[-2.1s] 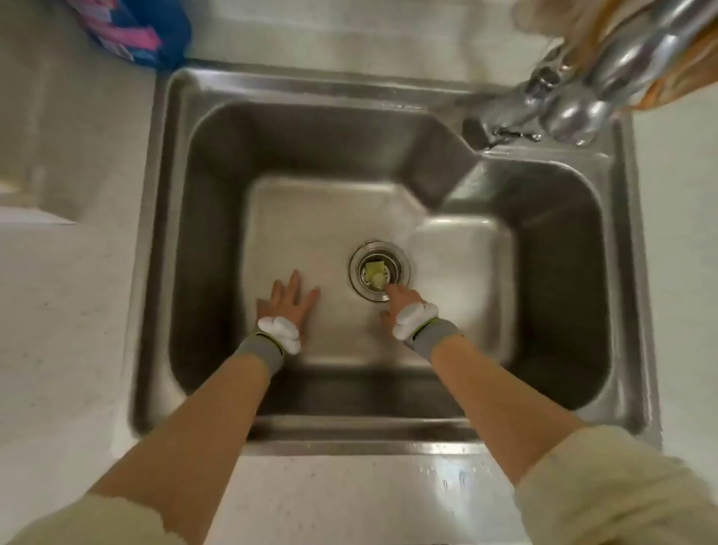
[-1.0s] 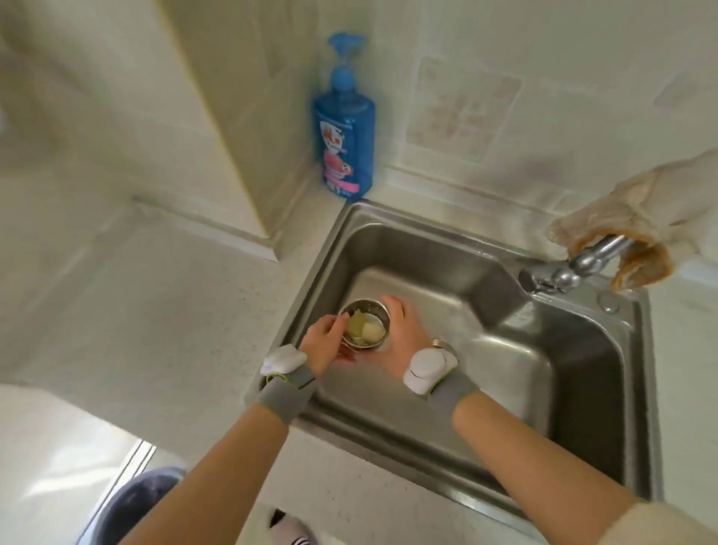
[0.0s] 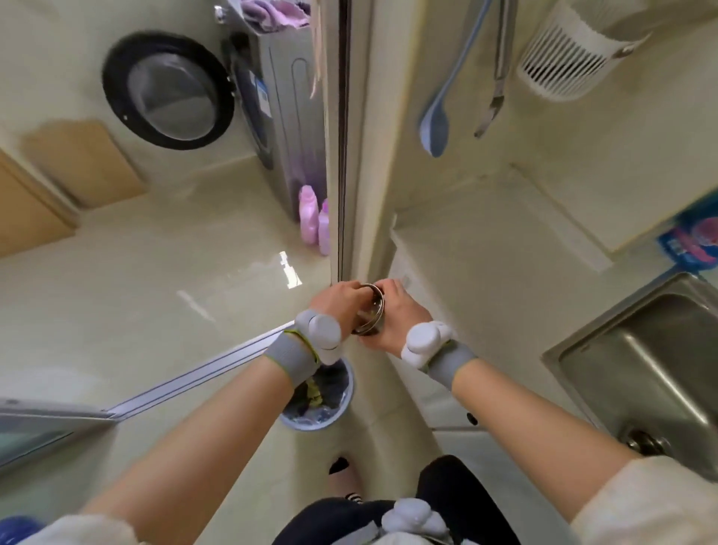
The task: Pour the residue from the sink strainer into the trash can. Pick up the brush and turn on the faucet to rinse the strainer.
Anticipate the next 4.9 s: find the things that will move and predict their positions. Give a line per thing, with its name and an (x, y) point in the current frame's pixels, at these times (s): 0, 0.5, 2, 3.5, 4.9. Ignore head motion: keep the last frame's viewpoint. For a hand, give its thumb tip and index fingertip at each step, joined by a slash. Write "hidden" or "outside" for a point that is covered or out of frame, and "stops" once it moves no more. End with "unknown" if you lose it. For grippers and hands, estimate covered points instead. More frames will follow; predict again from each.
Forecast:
metal sink strainer: (369, 309) (330, 315) (640, 85) (682, 359) outside
yellow-green food scraps: (419, 309) (301, 300) hidden hidden hidden
beige scrub brush with dark bristles: (656, 19) (656, 19) (656, 19) outside outside
left hand: (360, 312)/(369, 298) (296, 299)/(287, 297) (640, 68)/(654, 31) (717, 348)/(697, 344) outside
right hand: (359, 335)/(372, 292) (326, 338)/(337, 295) (695, 66)/(706, 14) outside outside

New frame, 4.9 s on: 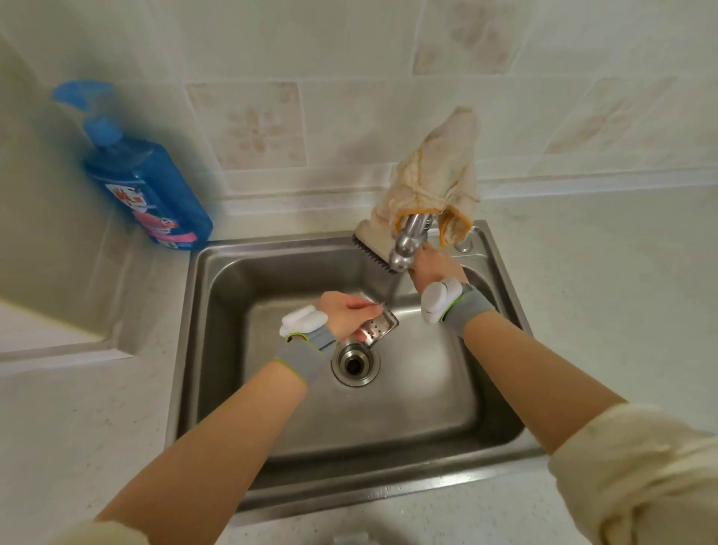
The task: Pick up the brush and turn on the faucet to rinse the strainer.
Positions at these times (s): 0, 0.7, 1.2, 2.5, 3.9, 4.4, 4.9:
beige scrub brush with dark bristles: (387, 252) (380, 260) (382, 261) (399, 283) (402, 312) (404, 319) (407, 322)
chrome faucet lever: (422, 247) hidden hidden hidden (411, 265) stops
left hand: (382, 306)/(381, 304) (384, 297)/(381, 302) (388, 294)/(383, 300) (382, 308)/(381, 311) (358, 320)/(363, 314) (353, 319)/(368, 313) (352, 320)/(358, 314)
right hand: (419, 260)/(418, 251) (414, 260)/(416, 262) (415, 262)/(416, 269) (404, 312)/(413, 276) (399, 329)/(402, 317) (400, 333)/(402, 321) (407, 334)/(411, 327)

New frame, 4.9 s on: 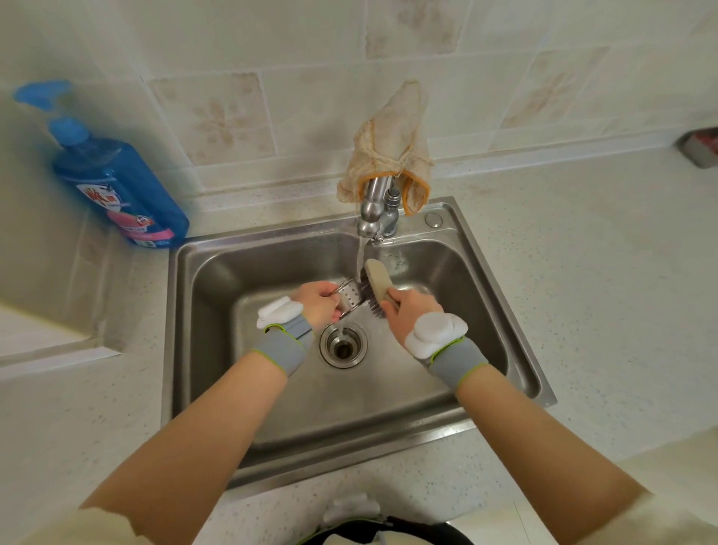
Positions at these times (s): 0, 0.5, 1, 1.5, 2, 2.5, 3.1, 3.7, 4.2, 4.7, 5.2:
metal sink strainer: (350, 298) (344, 304) (339, 308) (348, 305) (347, 311) (337, 291) (345, 294) (348, 301) stops
beige scrub brush with dark bristles: (381, 288) (365, 293) (356, 301) (364, 271) (351, 280) (371, 276) (369, 286) (366, 286) (367, 288) (377, 288) (378, 282)
left hand: (332, 296)/(339, 292) (342, 294)/(349, 289) (338, 297)/(349, 293) (339, 305)/(345, 301) (344, 302)/(349, 301) (339, 275)/(341, 280) (352, 283)/(354, 283) (340, 307)/(348, 297) (342, 304)/(352, 290) (348, 294)/(355, 288) (343, 300)/(356, 296)
right hand: (384, 300)/(388, 295) (370, 308)/(373, 296) (364, 317)/(368, 307) (368, 281)/(371, 271) (360, 291)/(361, 275) (373, 289)/(377, 271) (375, 301)/(378, 285) (374, 302)/(377, 292) (373, 303)/(377, 295) (381, 299)/(383, 291) (378, 295)/(382, 286)

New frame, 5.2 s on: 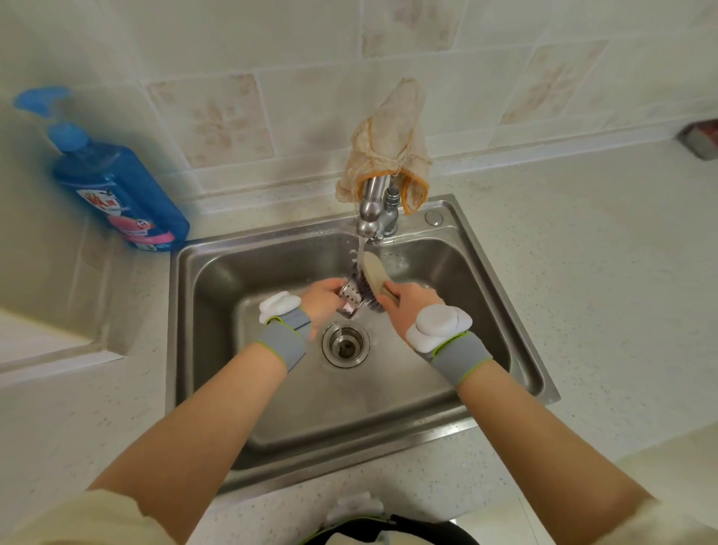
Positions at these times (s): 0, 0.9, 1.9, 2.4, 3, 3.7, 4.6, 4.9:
metal sink strainer: (351, 297) (342, 296) (346, 299) (347, 304) (356, 298) (352, 291) (336, 288) (352, 319)
beige scrub brush with dark bristles: (378, 281) (372, 284) (370, 288) (377, 294) (394, 287) (380, 314) (380, 289) (384, 299)
left hand: (343, 300)/(356, 295) (336, 296)/(341, 291) (334, 292)/(339, 289) (327, 299)/(338, 295) (345, 290)/(357, 295) (365, 316)/(342, 264) (345, 307)/(332, 277) (357, 345)/(349, 305)
right hand: (378, 295)/(382, 285) (374, 297)/(377, 286) (376, 300)/(377, 292) (379, 306)/(380, 299) (394, 295)/(397, 287) (362, 301)/(369, 305) (386, 298)/(391, 282) (390, 307)/(396, 290)

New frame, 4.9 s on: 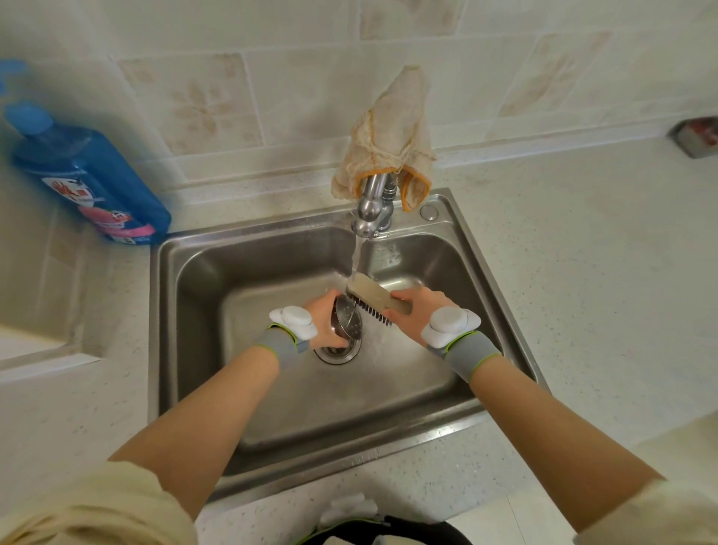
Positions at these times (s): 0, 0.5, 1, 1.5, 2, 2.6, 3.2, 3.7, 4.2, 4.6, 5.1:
metal sink strainer: (346, 318) (336, 307) (339, 302) (345, 293) (336, 296) (346, 291) (346, 300) (334, 297) (341, 290) (335, 295) (335, 298)
beige scrub brush with dark bristles: (379, 299) (373, 310) (365, 313) (361, 313) (351, 314) (361, 312) (373, 307) (357, 315) (359, 314) (372, 304) (376, 291)
left hand: (350, 345)/(342, 303) (345, 333)/(331, 292) (345, 321)/(346, 285) (346, 303)/(351, 271) (336, 305)/(342, 278) (339, 305)/(351, 273) (340, 328)/(347, 279) (346, 273)/(338, 285) (352, 279)/(348, 288) (343, 269)/(346, 295) (332, 271)/(347, 309)
right hand: (386, 308)/(391, 289) (379, 315)/(382, 302) (373, 317)/(370, 309) (364, 320)/(364, 309) (352, 326)/(354, 313) (366, 320)/(366, 304) (378, 309)/(369, 288) (363, 320)/(361, 307) (366, 320)/(363, 311) (379, 312)/(373, 288) (380, 295)/(368, 268)

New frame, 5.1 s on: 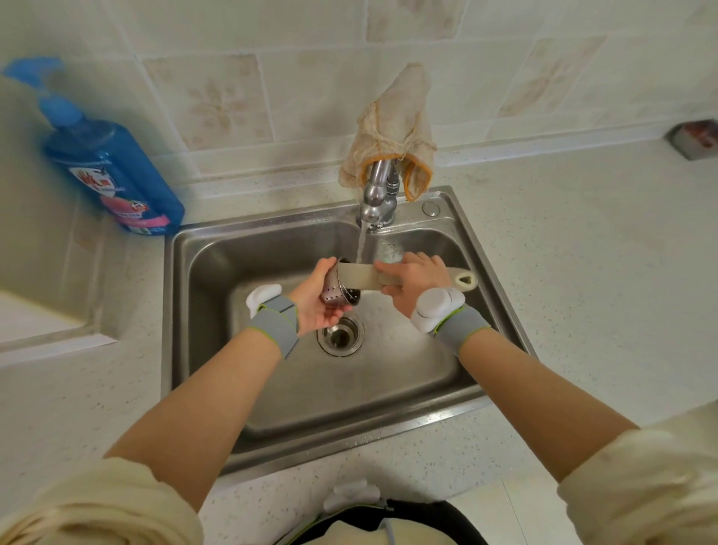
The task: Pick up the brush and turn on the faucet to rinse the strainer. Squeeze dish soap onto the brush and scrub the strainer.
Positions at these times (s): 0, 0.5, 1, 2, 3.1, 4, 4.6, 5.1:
metal sink strainer: (340, 284) (360, 283) (309, 294) (344, 286) (308, 355) (296, 364) stops
beige scrub brush with dark bristles: (379, 278) (408, 289) (370, 293) (361, 242) (349, 318) (317, 316) (182, 167) (131, 116)
left hand: (338, 259)/(351, 295) (377, 276)/(364, 275) (321, 290)/(314, 284) (361, 304)/(335, 264) (313, 349)/(290, 345) (280, 284)/(276, 277) (92, 125)/(80, 93) (67, 108)/(31, 41)
right hand: (384, 281)/(372, 256) (415, 296)/(413, 298) (365, 275)/(359, 293) (394, 249)/(380, 234) (368, 324)/(366, 321) (319, 340)/(319, 334) (150, 120)/(163, 156) (125, 77)/(101, 109)

